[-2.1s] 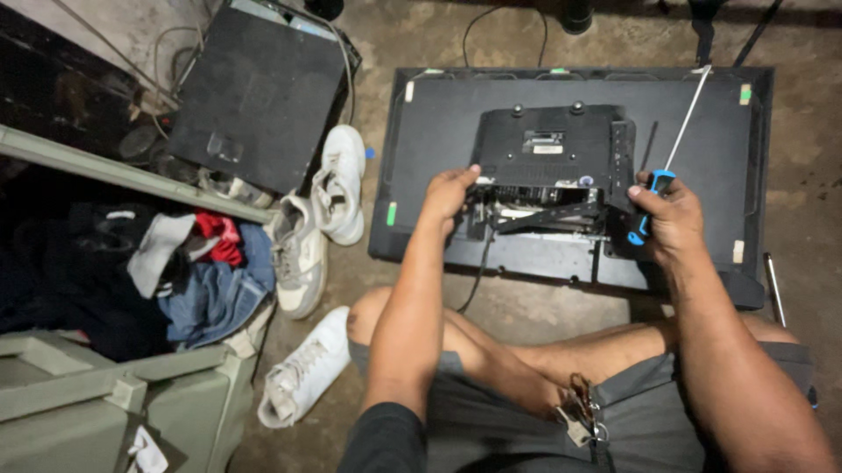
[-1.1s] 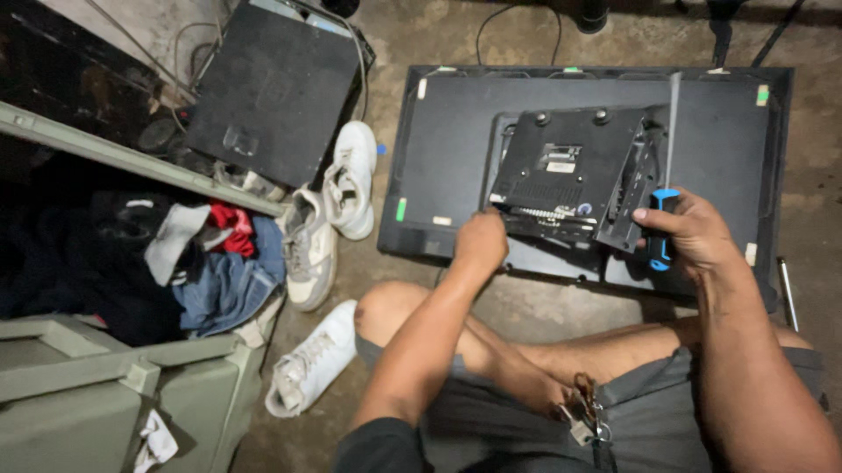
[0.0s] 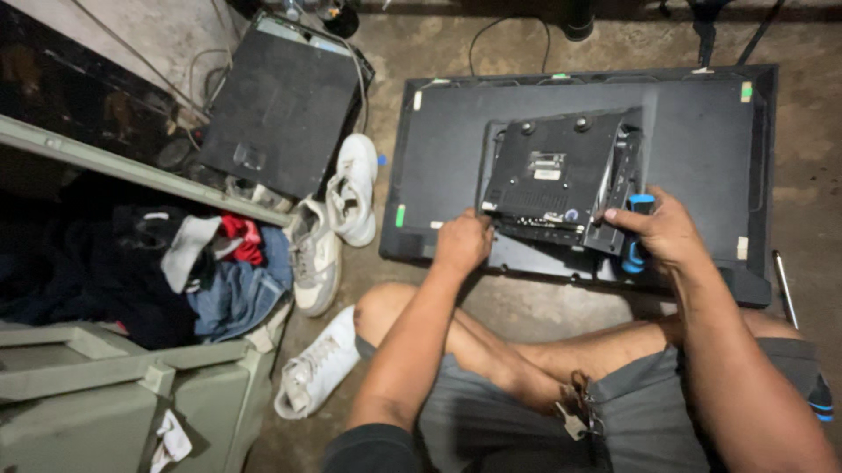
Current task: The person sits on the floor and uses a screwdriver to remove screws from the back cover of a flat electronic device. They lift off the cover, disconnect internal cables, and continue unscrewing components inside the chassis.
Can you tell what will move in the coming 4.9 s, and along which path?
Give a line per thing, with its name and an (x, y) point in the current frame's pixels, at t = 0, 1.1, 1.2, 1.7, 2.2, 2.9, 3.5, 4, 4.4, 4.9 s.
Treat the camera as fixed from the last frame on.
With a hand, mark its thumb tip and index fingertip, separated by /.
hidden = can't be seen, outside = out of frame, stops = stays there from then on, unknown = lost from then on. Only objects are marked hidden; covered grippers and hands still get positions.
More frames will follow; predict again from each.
black plastic back cover: (558, 179) (593, 195) (588, 202) (588, 203) (585, 202) (568, 187) (588, 196) (814, 147) outside outside
blue and black flathead screwdriver: (642, 201) (658, 267) (654, 267) (660, 272) (668, 262) (524, 264) (548, 232) (827, 192) outside hidden
left hand: (491, 231)/(485, 226) (492, 210)/(487, 206) (486, 188)/(487, 199) (491, 180)/(500, 182) (523, 235)/(479, 200) (483, 189)/(491, 178) (489, 196)/(505, 185) (467, 166)/(472, 158) (478, 169)/(482, 168) (488, 172)/(487, 170)
right hand: (609, 215)/(620, 199) (627, 268)/(638, 241) (623, 266)/(634, 240) (628, 274)/(636, 270) (635, 259)/(646, 250) (532, 281)/(524, 257) (568, 260)/(555, 231) outside outside unknown

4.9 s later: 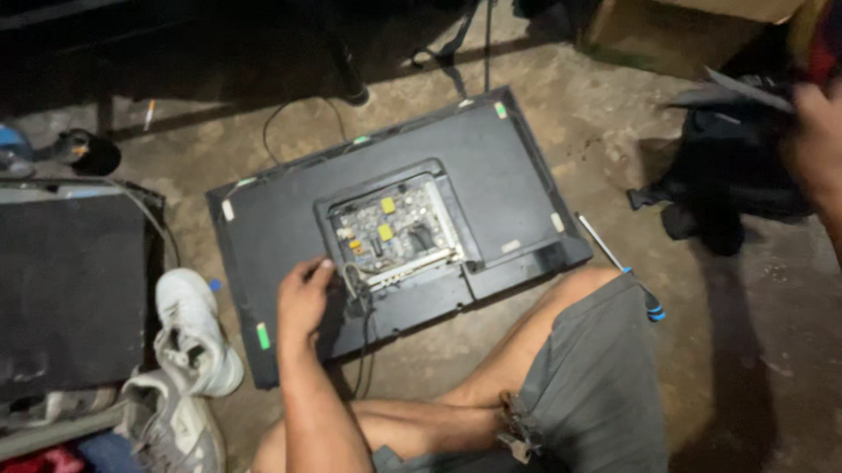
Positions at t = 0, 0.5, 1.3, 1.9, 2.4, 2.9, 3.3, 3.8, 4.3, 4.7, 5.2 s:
black plastic back cover: (657, 151) (657, 212) stops
blue and black flathead screwdriver: hidden hidden (506, 186) (515, 223) (511, 221) (494, 196) (494, 193) (507, 194) stops
black power cable: (367, 307) (367, 307) (367, 307) (351, 299) (349, 300) (348, 301) (350, 299) (348, 301) (340, 297) (344, 302) (347, 304)
left hand: (328, 264)/(328, 260) (321, 267)/(314, 266) (301, 276)/(303, 271) (331, 275)/(333, 279) (335, 276)/(334, 278) (341, 277)/(336, 279) (340, 277)/(336, 279) (334, 282)/(332, 276) (329, 273)/(327, 264) (326, 286)/(328, 279) (335, 290)/(330, 276)

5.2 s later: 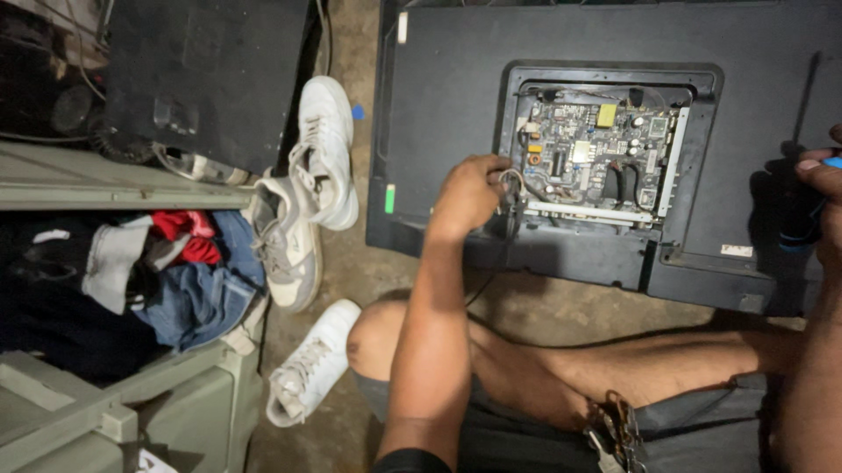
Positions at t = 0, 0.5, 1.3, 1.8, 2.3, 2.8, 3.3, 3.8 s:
blue and black flathead screwdriver: (833, 163) (836, 161) outside outside outside outside outside outside
left hand: (503, 184)/(504, 162) (510, 171)/(507, 161) (502, 188)/(509, 172) (501, 180)/(503, 173) (509, 185)/(513, 179) (521, 190)/(512, 182) (572, 202)/(564, 185) (585, 198)/(581, 175)
right hand: (811, 181)/(829, 151) (810, 183)/(831, 149) (815, 182)/(839, 150) (818, 188)/(841, 152) (817, 185)/(840, 151) (824, 163)/outside outside outside

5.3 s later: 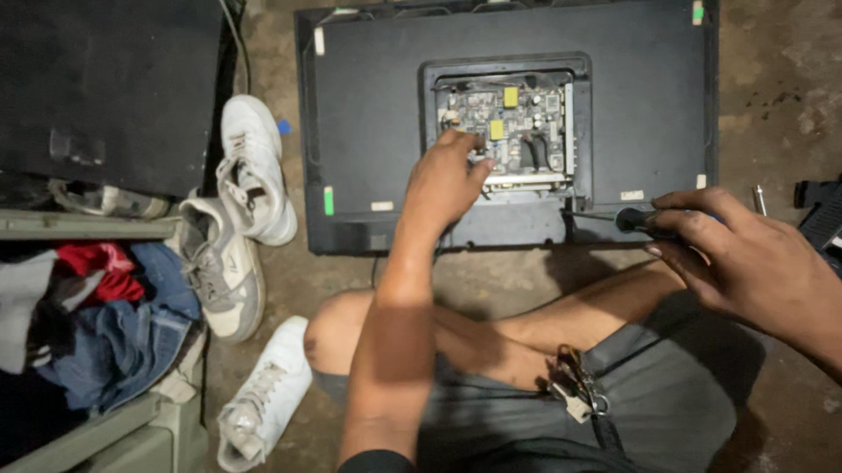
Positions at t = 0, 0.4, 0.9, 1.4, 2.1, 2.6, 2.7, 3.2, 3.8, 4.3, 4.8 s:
blue and black Phillips screwdriver: (634, 221) (614, 197) (599, 199) (612, 192) (616, 196) (601, 192) (607, 197) (627, 189) (649, 191) (698, 152) (675, 153)
left hand: (491, 161)/(481, 143) (506, 168)/(496, 149) (580, 232)/(608, 174) (601, 209)/(605, 179) (606, 212)/(608, 176) (591, 209)/(590, 186) (592, 211)/(588, 190) (583, 211)/(593, 188) (542, 190)/(544, 155) (539, 191)/(546, 159) (499, 154)/(502, 147)
right hand: (659, 255)/(662, 220) (625, 213)/(653, 178) (625, 227)/(600, 197) (608, 211)/(620, 164) (621, 224)/(625, 174) (609, 217)/(633, 161) (608, 226)/(639, 158) (607, 215)/(647, 149) (668, 220)/(699, 168) (758, 168)/(816, 131) (688, 186)/(743, 143)

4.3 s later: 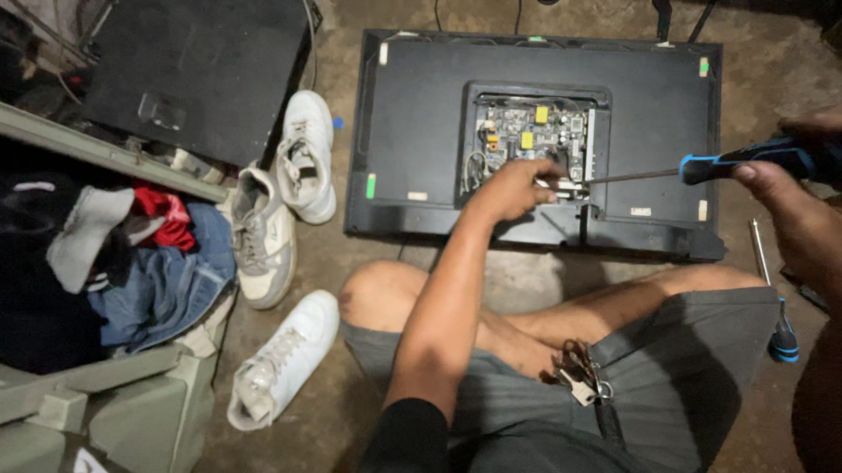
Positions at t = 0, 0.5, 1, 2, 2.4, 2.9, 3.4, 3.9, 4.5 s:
blue and black Phillips screwdriver: (692, 169) (671, 161) (524, 187) (474, 186) (476, 184) (478, 181) (478, 180) (487, 180) (494, 181)
left hand: (557, 201)/(564, 175) (525, 167)/(527, 163) (500, 193)/(496, 176) (495, 199)/(489, 193) stops
right hand: (738, 169)/(780, 143) (684, 169)/(725, 138) (535, 187)/(551, 160) (492, 188)/(475, 170) (485, 195)/(462, 176) (486, 179)/(493, 150) (482, 177)/(474, 153) (489, 181)/(485, 149) (501, 183)/(488, 135)

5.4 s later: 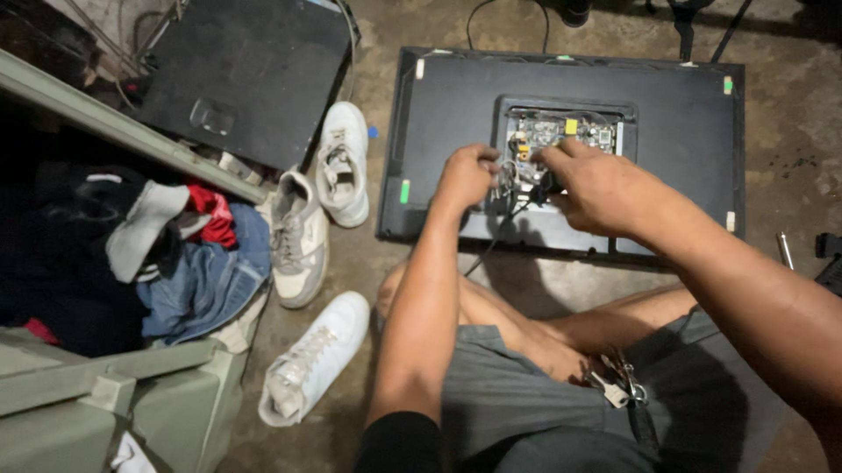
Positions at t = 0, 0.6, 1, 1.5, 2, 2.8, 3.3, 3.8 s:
blue and black Phillips screwdriver: (541, 192) (551, 192) (592, 172) (591, 143) (525, 191) (492, 190) (496, 184) (499, 177)
left hand: (486, 167)/(496, 154) (495, 161)/(493, 162) (499, 164)/(496, 172) (480, 144)/(481, 165) (435, 132)/(450, 137) (456, 144)/(463, 135) (484, 167)/(489, 168) (516, 204)/(499, 200)
right hand: (551, 198)/(547, 158) (590, 191)/(556, 173) (641, 180)/(624, 149) (646, 154)/(639, 121) (558, 190)/(531, 173) (516, 189)/(484, 178) (486, 179)/(528, 181) (508, 180)/(495, 155)

